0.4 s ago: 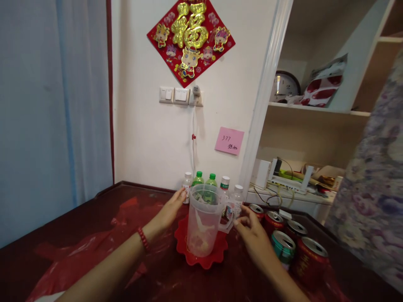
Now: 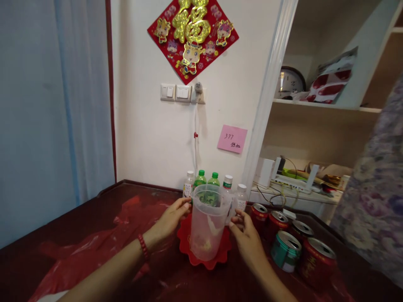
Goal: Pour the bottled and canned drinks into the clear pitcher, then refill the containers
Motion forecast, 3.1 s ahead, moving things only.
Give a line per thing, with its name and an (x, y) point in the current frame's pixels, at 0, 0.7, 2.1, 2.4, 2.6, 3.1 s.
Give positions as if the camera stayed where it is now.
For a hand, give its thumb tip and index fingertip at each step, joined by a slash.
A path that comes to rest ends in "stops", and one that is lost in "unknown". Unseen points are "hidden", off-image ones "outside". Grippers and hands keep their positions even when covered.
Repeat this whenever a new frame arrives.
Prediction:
left hand: (190, 204)/(194, 200) (191, 227)/(197, 209) (195, 224)/(196, 205) (194, 216)/(191, 202) (183, 199)/(178, 190) (232, 236)/(228, 224)
right hand: (229, 221)/(234, 210) (221, 222)/(224, 213) (245, 223)/(246, 210) (319, 228)/(328, 220) unknown

